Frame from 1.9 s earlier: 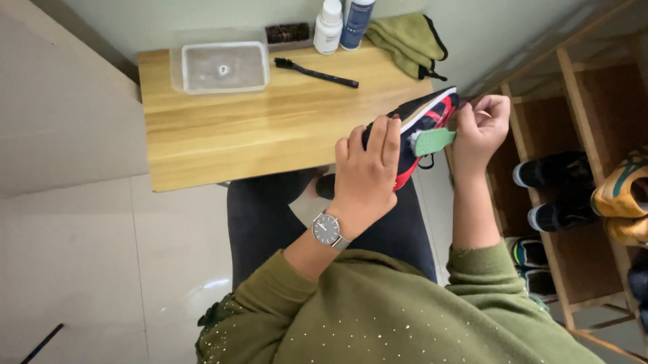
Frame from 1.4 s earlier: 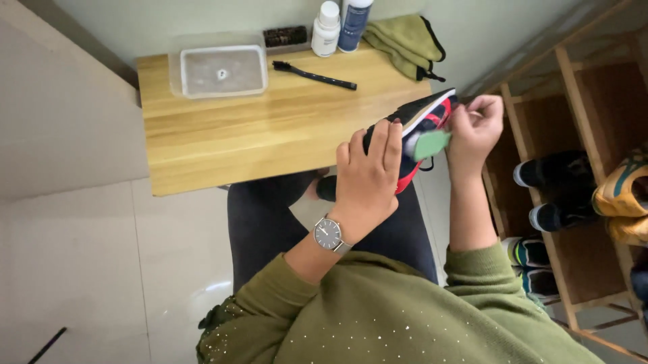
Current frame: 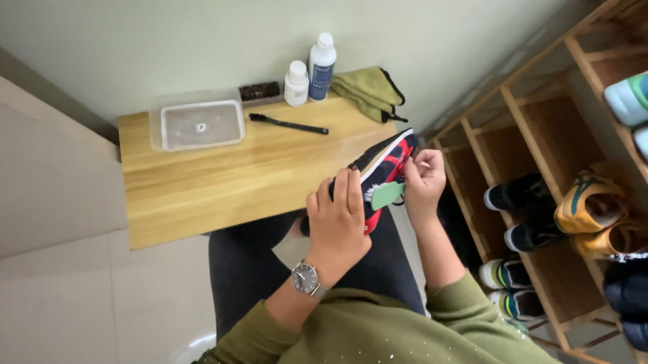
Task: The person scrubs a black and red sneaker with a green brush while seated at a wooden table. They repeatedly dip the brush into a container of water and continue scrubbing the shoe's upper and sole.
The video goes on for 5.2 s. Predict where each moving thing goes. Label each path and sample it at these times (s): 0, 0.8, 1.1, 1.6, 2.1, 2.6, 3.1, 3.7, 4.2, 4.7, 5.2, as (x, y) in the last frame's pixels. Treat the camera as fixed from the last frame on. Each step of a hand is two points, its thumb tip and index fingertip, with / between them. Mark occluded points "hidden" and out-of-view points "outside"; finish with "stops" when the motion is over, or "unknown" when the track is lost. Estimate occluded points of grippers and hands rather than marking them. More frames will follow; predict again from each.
green scrubbing brush: (388, 194) (401, 168) (397, 169) (413, 160) (397, 178) (418, 149) (426, 150) (419, 160) (405, 176) (392, 189) (403, 173)
left hand: (352, 217)/(355, 168) (352, 216)/(353, 167) (351, 212)/(351, 164) (352, 212)/(355, 167) (352, 215)/(354, 163) (359, 215)/(365, 168) (358, 217)/(369, 173) (354, 217)/(365, 170) (355, 214)/(358, 166) (358, 214)/(363, 167) (356, 212)/(370, 164)
right hand: (412, 161)/(418, 163) (430, 149)/(436, 146) (424, 147)/(430, 146) (433, 147)/(439, 145) (421, 154)/(426, 156) (443, 144)/(448, 138) (445, 150)/(450, 145) (439, 155)/(446, 150) (427, 160)/(429, 156) (417, 164)/(420, 160) (425, 161)/(430, 156)

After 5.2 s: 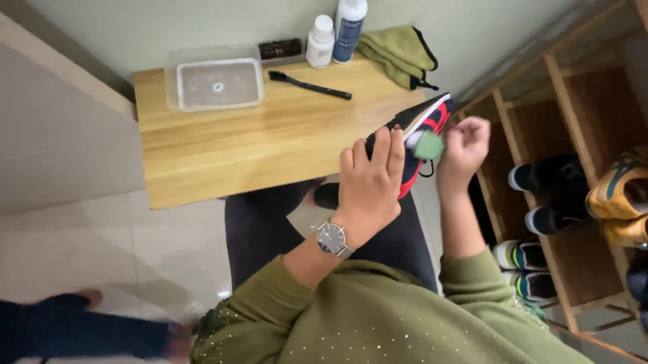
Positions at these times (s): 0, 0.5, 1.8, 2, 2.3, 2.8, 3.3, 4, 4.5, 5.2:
black and red sneaker: (412, 142) (412, 142) (416, 138) (414, 136) (408, 133) (411, 137) (402, 146) (403, 144) (410, 150) (406, 153)
green scrubbing brush: (429, 146) (436, 128) (411, 147) (428, 125) (410, 138) (441, 112) (419, 136) (427, 120) (405, 153) (398, 153)
left hand: (379, 183)/(400, 131) (380, 187)/(386, 132) (373, 185)/(384, 126) (374, 189)/(376, 127) (371, 191)/(365, 129) (370, 192)/(368, 134) (353, 186)/(365, 136) (365, 196)/(363, 136) (370, 200)/(376, 140) (367, 196)/(373, 137)
right hand: (454, 133)/(461, 128) (467, 124)/(472, 116) (441, 135)/(442, 129) (454, 127)/(457, 120) (443, 132)/(442, 125) (468, 113)/(472, 104) (451, 121)/(451, 112) (450, 121)/(450, 114) (436, 135)/(434, 127) (439, 132)/(427, 130)

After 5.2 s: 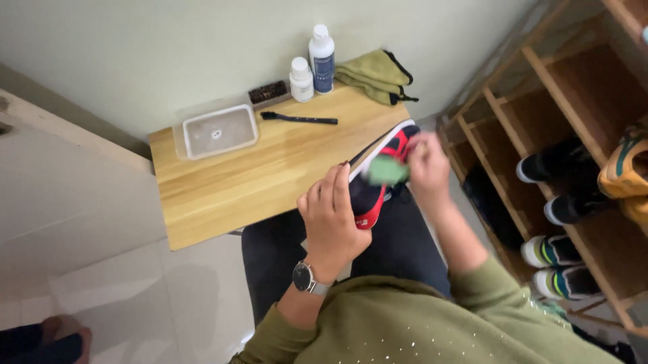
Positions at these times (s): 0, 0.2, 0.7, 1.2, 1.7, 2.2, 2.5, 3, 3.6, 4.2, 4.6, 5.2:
black and red sneaker: (381, 172) (376, 171) (364, 167) (351, 159) (336, 151) (335, 150) (336, 151) (337, 151) (338, 151) (337, 152) (341, 156) (344, 153)
green scrubbing brush: (387, 171) (412, 139) (393, 155) (373, 153) (429, 119) (395, 118) (398, 113) (380, 133) (404, 122) (395, 135) (412, 134) (416, 139)
left hand: (354, 216)/(346, 162) (355, 219)/(338, 163) (346, 215)/(316, 162) (333, 211)/(297, 167) (309, 188)/(275, 165) (332, 192)/(328, 176) (328, 188)/(327, 180) (326, 185)/(328, 182) (326, 186)/(328, 182) (325, 182)/(328, 178) (323, 188)/(326, 187) (322, 192)/(295, 173)
right hand: (421, 146)/(409, 146) (439, 133)/(436, 127) (424, 141)/(415, 138) (402, 141)/(397, 138) (453, 124)/(453, 116) (423, 110)/(423, 101) (427, 109)/(426, 103) (408, 128)/(406, 122) (437, 117)/(436, 112) (432, 122)/(429, 114) (437, 128)/(433, 123) (449, 128)/(442, 121)

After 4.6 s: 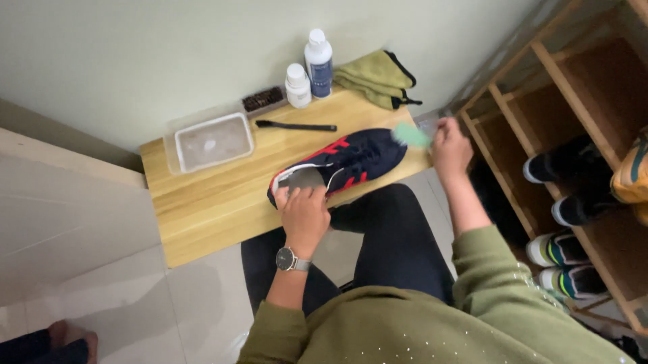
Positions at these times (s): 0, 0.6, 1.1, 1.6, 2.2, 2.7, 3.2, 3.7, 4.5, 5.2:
black and red sneaker: (339, 165) (342, 165) (348, 176) (361, 180) (352, 168) (352, 167) (353, 168) (353, 166) (350, 158) (354, 155)
green scrubbing brush: (413, 136) (418, 143) (411, 140) (381, 169) (374, 178) (382, 172) (394, 172) (378, 191) (359, 208) (379, 184)
left hand: (321, 199)/(324, 198) (319, 205)/(291, 189) (330, 208)/(299, 186) (346, 212)/(316, 197) (323, 198)/(299, 191) (325, 197)/(299, 191) (330, 198)/(301, 192) (326, 192)/(301, 194) (325, 190)/(304, 195) (335, 195)/(311, 198)
right hand: (440, 130)/(436, 124) (452, 131)/(446, 124) (445, 132)/(443, 123) (415, 153)/(410, 148) (405, 159)/(398, 153) (413, 150)/(412, 144) (419, 163)/(413, 166) (403, 180)/(394, 181) (386, 190)/(378, 192) (404, 171)/(395, 171)

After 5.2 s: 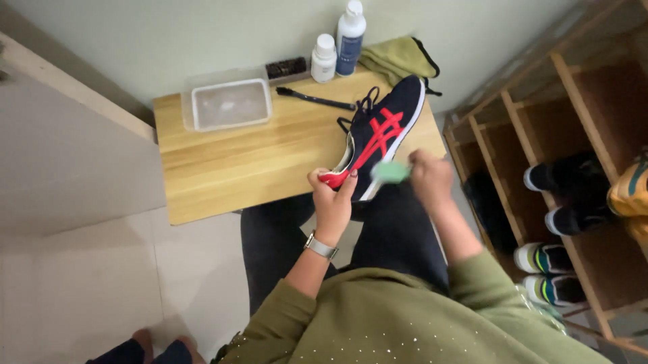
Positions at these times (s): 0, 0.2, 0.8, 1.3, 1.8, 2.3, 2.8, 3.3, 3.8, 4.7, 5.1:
black and red sneaker: (378, 135) (375, 134) (370, 134) (368, 140) (368, 144) (371, 147) (379, 143) (374, 147) (374, 144) (380, 146) (384, 146)
green scrubbing brush: (392, 172) (367, 196) (368, 187) (396, 149) (416, 121) (438, 124) (399, 156) (423, 102) (388, 151) (377, 181) (370, 192)
left hand: (354, 173)/(328, 174) (346, 169)/(322, 170) (341, 168)/(318, 171) (339, 174)/(318, 173) (343, 176)/(321, 173) (339, 176)/(316, 165) (347, 173)/(322, 161) (343, 173)/(320, 162) (340, 174)/(317, 166) (347, 176)/(324, 165) (349, 176)/(326, 164)
right hand: (418, 162)/(410, 161) (397, 178)/(388, 181) (395, 174)/(387, 179) (421, 139)/(419, 139) (445, 105)/(442, 109) (464, 105)/(460, 112) (425, 126)/(423, 133) (449, 97)/(450, 99) (420, 137)/(418, 139) (405, 171)/(399, 173) (403, 173)/(393, 179)

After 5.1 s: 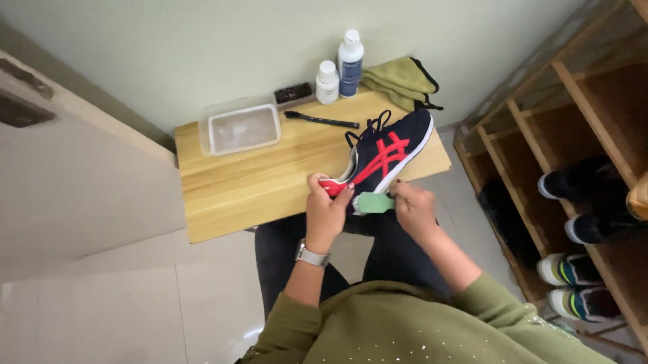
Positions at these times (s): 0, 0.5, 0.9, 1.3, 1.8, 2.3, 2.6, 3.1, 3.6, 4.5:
green scrubbing brush: (376, 203) (409, 166) (383, 190) (389, 184) (402, 175) (400, 187) (398, 184) (386, 194) (399, 175) (396, 178)
right hand: (407, 183)/(397, 190) (433, 165)/(423, 167) (410, 182)/(406, 177) (415, 181)/(407, 185) (429, 166)/(419, 169) (422, 176)/(411, 179) (422, 175)/(411, 177) (410, 186)/(399, 191) (422, 170)/(412, 172) (423, 171)/(412, 174)

